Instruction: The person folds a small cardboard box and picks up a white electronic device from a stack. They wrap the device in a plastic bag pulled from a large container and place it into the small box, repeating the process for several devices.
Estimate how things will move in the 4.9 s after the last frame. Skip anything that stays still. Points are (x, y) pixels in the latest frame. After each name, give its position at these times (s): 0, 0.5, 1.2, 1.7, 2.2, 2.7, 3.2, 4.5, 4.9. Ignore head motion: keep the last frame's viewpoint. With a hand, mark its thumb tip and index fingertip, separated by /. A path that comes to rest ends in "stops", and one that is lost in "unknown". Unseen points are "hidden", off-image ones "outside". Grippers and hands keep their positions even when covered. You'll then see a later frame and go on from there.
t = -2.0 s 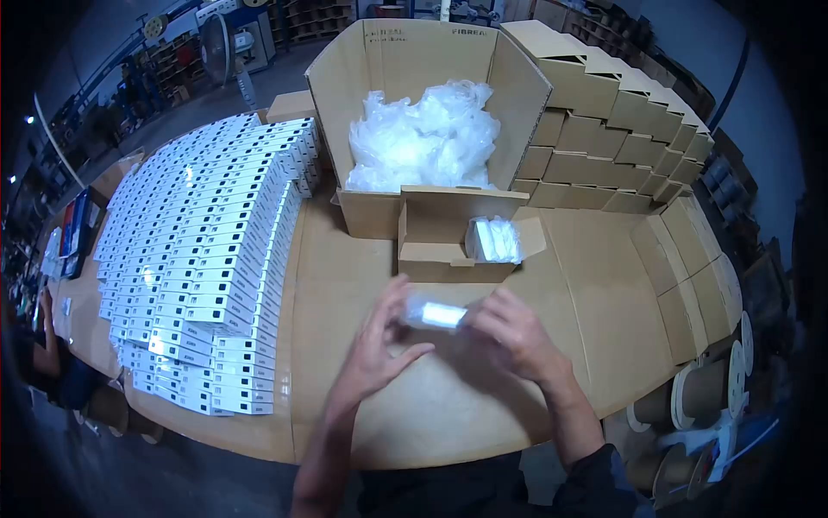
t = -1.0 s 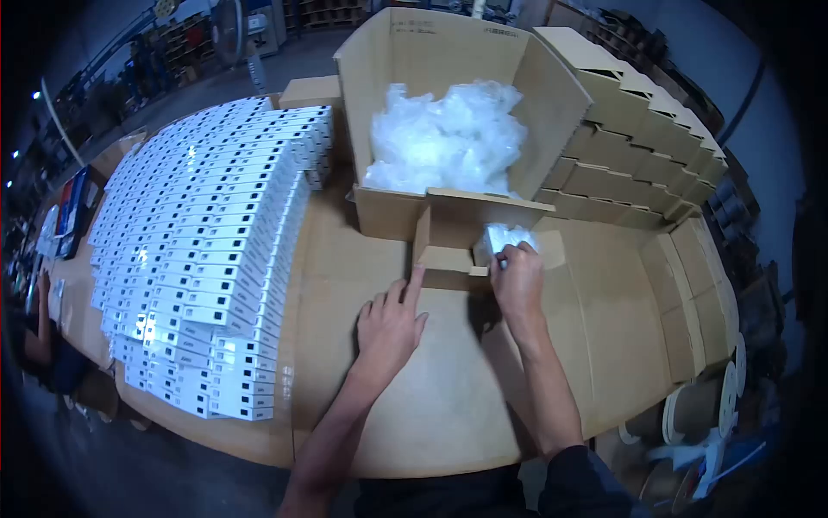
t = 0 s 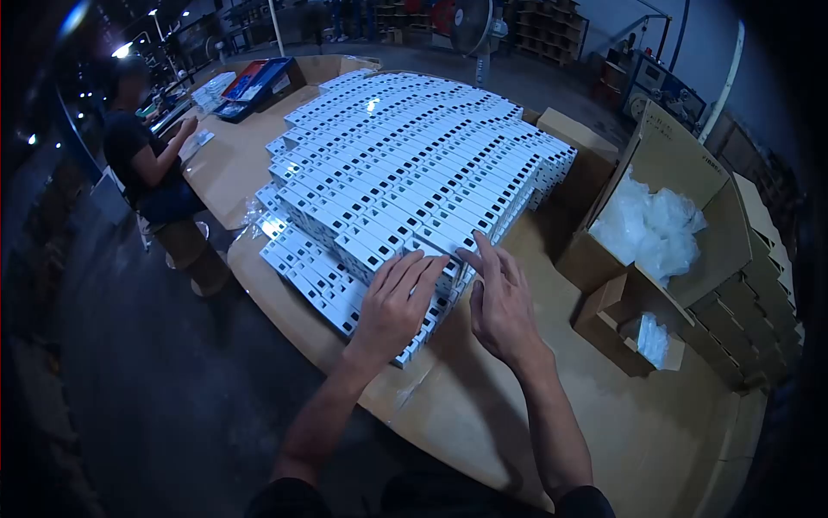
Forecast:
white square electronic device: (433, 258) (431, 296) (694, 286) (679, 235) (686, 230) (705, 221) (712, 292) (622, 425) (596, 432)
clear plastic bag: hidden hidden hidden (662, 238) (669, 223) (679, 216) (670, 273) (592, 449) (581, 438)
left hand: (425, 289)/(441, 256) (412, 321)/(432, 302) (659, 264)/(656, 253) (664, 229)/(658, 226) (671, 196)/(662, 195) (668, 201)/(672, 206) (666, 239)/(655, 253) (593, 441)/(598, 436) (585, 416)/(578, 413)
right hand: (484, 287)/(479, 236) (500, 307)/(509, 254) (692, 303)/(687, 291) (667, 250)/(674, 243) (682, 240)/(680, 241) (698, 224)/(696, 232) (694, 294)/(706, 286) (602, 441)/(610, 435) (584, 451)/(585, 450)

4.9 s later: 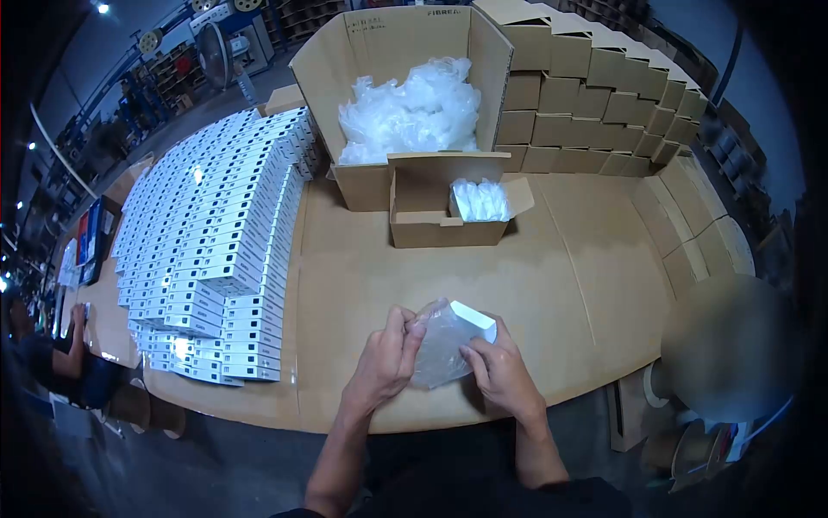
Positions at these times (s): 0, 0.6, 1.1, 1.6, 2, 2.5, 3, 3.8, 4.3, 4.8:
white square electronic device: (471, 325) (481, 308) (452, 278) (449, 306) (437, 307) (421, 304) (415, 320) (423, 326) (423, 328) (434, 323)
clear plastic bag: (441, 344) (426, 324) (440, 348) (437, 347) (434, 348) (424, 340) (414, 318) (423, 324) (419, 325) (432, 324)
left hand: (417, 325)/(410, 326) (442, 346)/(429, 327) (441, 365)/(429, 339) (437, 362)/(425, 326) (425, 348)/(425, 324) (387, 321)/(405, 311) (376, 320)/(385, 287) (399, 315)/(414, 316) (377, 312)/(401, 311) (421, 340)/(418, 314)
right hand: (463, 353)/(467, 350) (480, 327)/(470, 322) (471, 289)/(503, 270) (456, 307)/(476, 283) (441, 296)/(456, 280) (450, 320)/(454, 308) (451, 314)/(450, 308) (444, 319)/(440, 311) (435, 340)/(431, 318) (440, 334)/(438, 311)

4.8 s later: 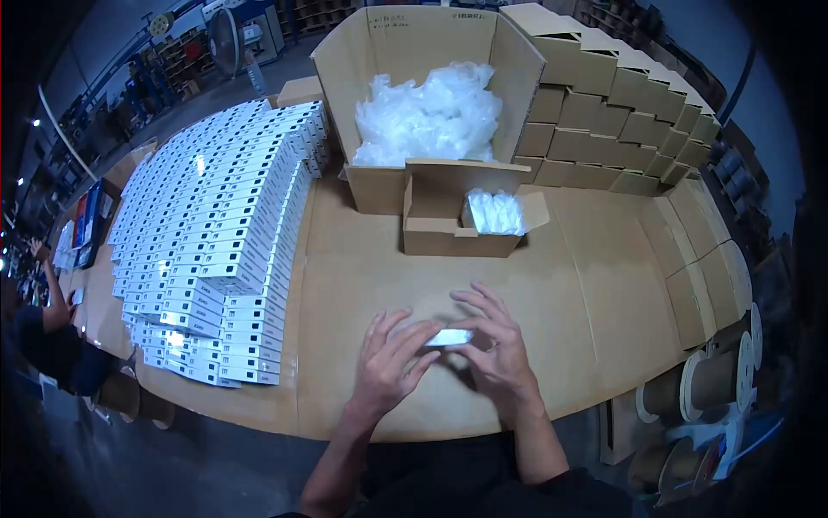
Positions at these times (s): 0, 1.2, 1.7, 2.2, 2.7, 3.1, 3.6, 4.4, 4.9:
white square electronic device: (448, 338) (483, 199) (468, 202) (467, 205) (463, 211) stops
clear plastic bag: (445, 338) (483, 193) (467, 197) (467, 202) stops
white square electronic device: (220, 281) (220, 281) (220, 281) (220, 281) (220, 281) (224, 277) (231, 300) (479, 145) (450, 96)
left hand: (432, 353)/(432, 329) (442, 274)/(456, 237) (432, 277)/(455, 245) (437, 278)/(449, 238) (238, 327)/(213, 295) (222, 300)/(210, 271) (223, 327)/(222, 303) (409, 151)/(412, 126) (428, 104)/(423, 100)
right hand: (452, 348)/(451, 326) (499, 228)/(506, 226) (471, 223)/(477, 214) (470, 221)/(476, 220) (337, 270)/(320, 235) (251, 271)/(227, 252) (268, 275)/(240, 241) (486, 153)/(469, 151) (436, 120)/(442, 103)

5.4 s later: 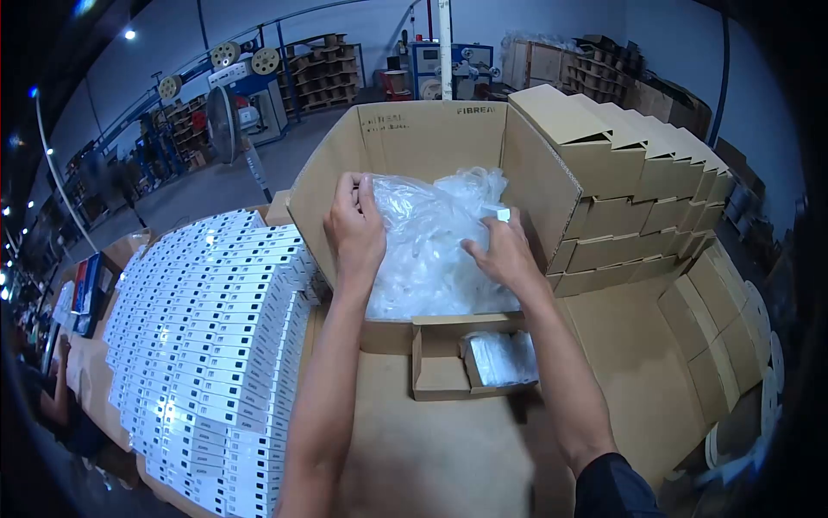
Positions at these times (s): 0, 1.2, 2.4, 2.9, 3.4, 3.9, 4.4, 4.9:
white square electronic device: (497, 220) (487, 500) (487, 506) (494, 495) (503, 494) (477, 509) (449, 497) (442, 489)
clear plastic bag: (417, 220) (441, 517) outside (442, 505) outside outside outside (445, 515)
left hand: (367, 177)/(367, 190) (389, 503)/(408, 509) (436, 503)/(429, 498) outside/(436, 497) outside/(442, 510) outside/(440, 506) (417, 511)/(432, 494) (404, 504)/(421, 486)
right hand: (467, 247)/(484, 220) outside/(465, 516) outside outside/(482, 517) (521, 511)/(559, 494) (489, 517)/(512, 497) (472, 493)/(478, 473) (479, 498)/(479, 492)

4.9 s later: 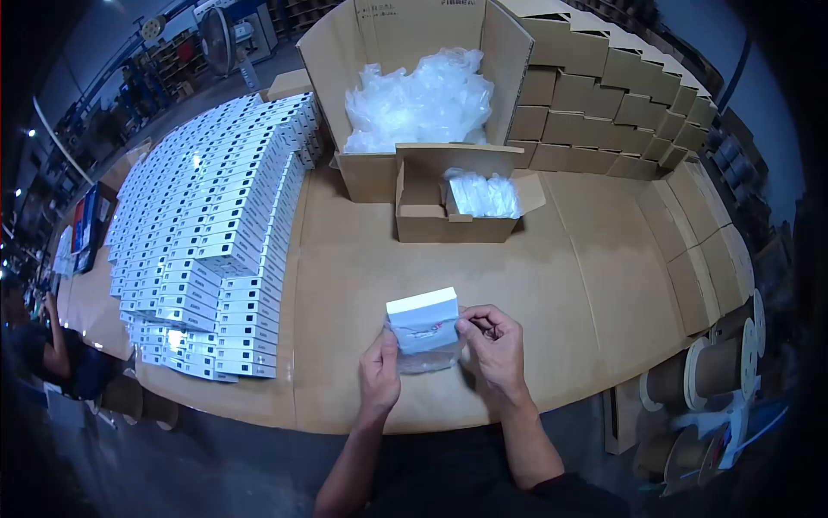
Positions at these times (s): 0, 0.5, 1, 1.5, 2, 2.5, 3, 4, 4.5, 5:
white square electronic device: (423, 321) (423, 327) (428, 337) (428, 338) (419, 345) (428, 338) (440, 220) (450, 193) (443, 195) (443, 195)
clear plastic bag: (426, 347) (422, 347) (426, 334) (426, 334) (417, 341) (425, 340) (438, 218) (450, 188) stops
left hand: (385, 334)/(403, 321) (381, 332)/(381, 325) (383, 328)/(379, 318) (399, 329)/(412, 329) (376, 325)/(388, 330) (413, 351)/(417, 331) (398, 289)/(382, 236) (405, 262)/(398, 217) (306, 300)/(277, 258) (229, 291)/(207, 255)
right hand: (459, 322)/(459, 316) (457, 330)/(457, 325) (433, 343)/(443, 309) (455, 329)/(452, 317) (433, 356)/(431, 334) (451, 343)/(449, 317) (475, 245)/(477, 235) (451, 207)/(455, 205) (385, 229)/(384, 187) (254, 258)/(218, 218)

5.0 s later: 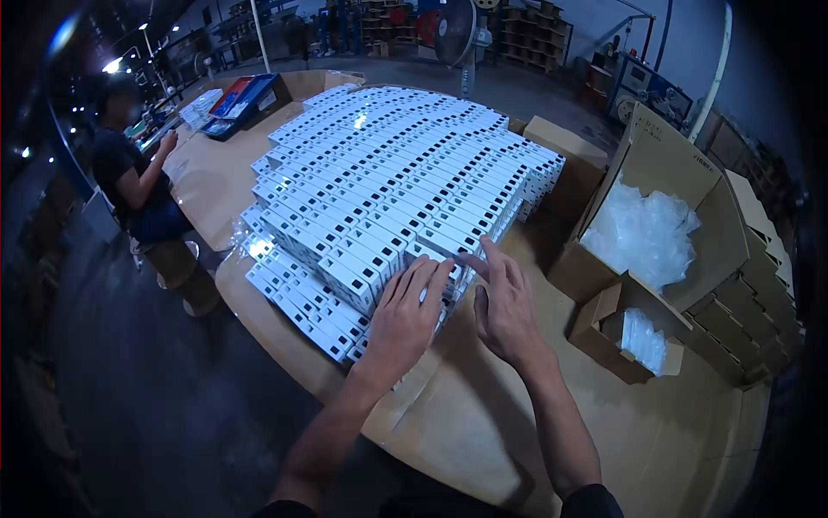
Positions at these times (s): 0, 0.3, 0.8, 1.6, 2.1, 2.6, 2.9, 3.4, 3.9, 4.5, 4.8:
white square electronic device: (435, 256) (432, 286) (603, 319) (715, 260) (674, 311) (639, 390) (601, 410) (614, 397) (612, 407) (604, 426) (617, 424)
clear plastic bag: hidden hidden hidden (666, 193) (651, 333) (608, 393) (587, 389) (587, 406) (591, 429) (581, 435) (578, 423)
left hand: (436, 303)/(447, 261) (427, 302)/(439, 279) (579, 361)/(600, 345) (667, 190)/(659, 187) (667, 295)/(658, 298) (597, 379)/(591, 366) (569, 371)/(560, 360) (579, 391)/(569, 363) (594, 415)/(606, 408) (589, 403)/(585, 399) (589, 420)/(577, 356)
right hand: (485, 293)/(486, 238) (490, 298)/(492, 246) (606, 336)/(597, 321) (703, 270)/(707, 255) (663, 334)/(658, 340) (625, 407)/(609, 408) (590, 425)/(577, 429) (599, 417)/(593, 412) (593, 424)/(597, 419) (595, 440)/(585, 439) (601, 437)/(592, 436)

